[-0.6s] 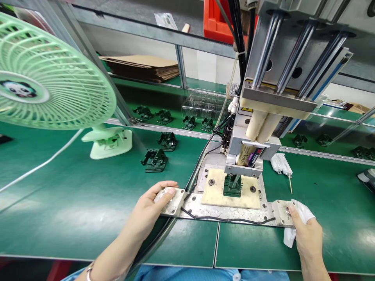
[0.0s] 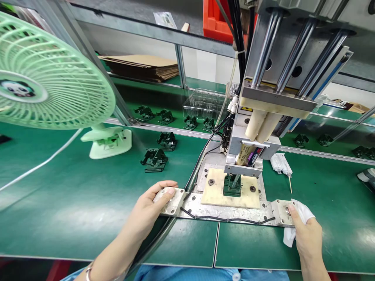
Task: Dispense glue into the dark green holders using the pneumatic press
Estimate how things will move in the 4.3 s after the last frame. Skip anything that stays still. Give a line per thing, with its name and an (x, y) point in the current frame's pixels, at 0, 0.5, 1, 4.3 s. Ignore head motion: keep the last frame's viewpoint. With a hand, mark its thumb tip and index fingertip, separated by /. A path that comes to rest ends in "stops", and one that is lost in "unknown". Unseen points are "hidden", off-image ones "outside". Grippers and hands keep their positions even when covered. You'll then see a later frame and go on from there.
right hand: (288, 204)/(291, 213) (288, 205)/(292, 212) (288, 205)/(292, 214) (287, 204)/(285, 208)

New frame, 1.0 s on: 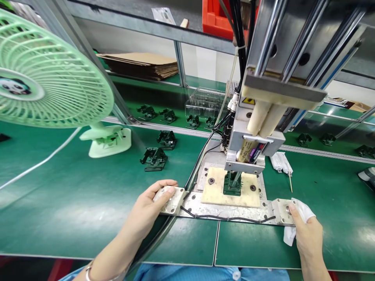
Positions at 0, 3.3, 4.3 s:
right hand: (288, 204)/(293, 213) (288, 203)/(285, 207) (289, 201)/(286, 209)

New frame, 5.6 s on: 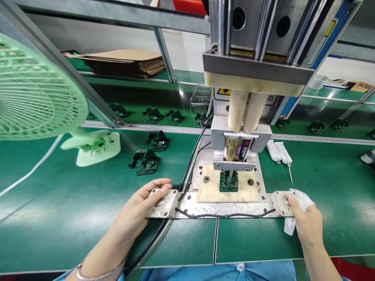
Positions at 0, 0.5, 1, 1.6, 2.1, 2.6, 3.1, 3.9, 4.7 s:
dark green plastic holder: (229, 180) (229, 180) (229, 180) (229, 180) (229, 180) (229, 180) (229, 180) (230, 178) (223, 264)
left hand: (172, 185)/(170, 182) (171, 187)/(169, 182) (173, 187)/(170, 182) (172, 187)/(170, 182) (172, 188)/(170, 182) (173, 188)/(170, 183) (173, 187)/(170, 182) (235, 188)/(234, 171) outside/(220, 238)

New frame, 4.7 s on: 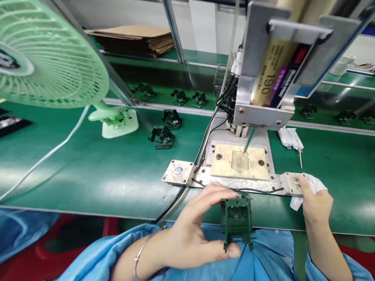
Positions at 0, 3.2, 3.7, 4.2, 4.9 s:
dark green plastic holder: hidden hidden (212, 176) (241, 156) (240, 158)
right hand: (300, 179)/(303, 184) (300, 181)/(298, 196) (301, 182)/(298, 194) (303, 180)/(298, 185) (294, 181)/(303, 196)

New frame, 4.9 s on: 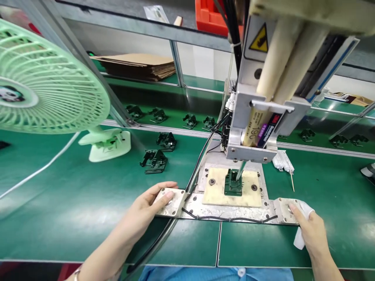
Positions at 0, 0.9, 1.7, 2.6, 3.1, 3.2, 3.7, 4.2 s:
left hand: (175, 191)/(175, 187) (176, 189)/(176, 188) (176, 189)/(175, 188) (177, 190)/(175, 188) (176, 191)/(175, 188) (176, 191)/(175, 189) (177, 190)/(175, 188) (198, 187)/(194, 172)
right hand: (290, 205)/(300, 222) (291, 206)/(309, 229) (290, 206)/(302, 226) (291, 205)/(300, 220) (295, 205)/(302, 217) (296, 205)/(302, 218) (295, 206)/(303, 221) (293, 206)/(303, 222)

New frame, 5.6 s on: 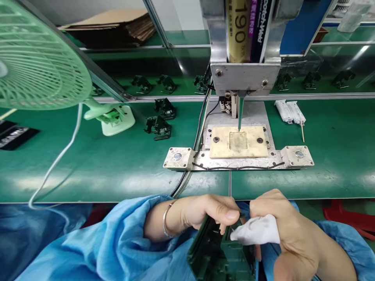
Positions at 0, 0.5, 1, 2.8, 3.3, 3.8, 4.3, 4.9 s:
white wiping cloth: (258, 231) (293, 228) (257, 227) hidden hidden (315, 173) (317, 171) (320, 171)
dark green plastic holder: (221, 254) (227, 206) (244, 202) hidden hidden hidden hidden hidden
left hand: (234, 220)/(224, 239) (223, 244)/(217, 181) (243, 237)/(239, 191) unknown
right hand: outside/(252, 253) (272, 235)/(273, 231) (250, 214)/(241, 217) unknown

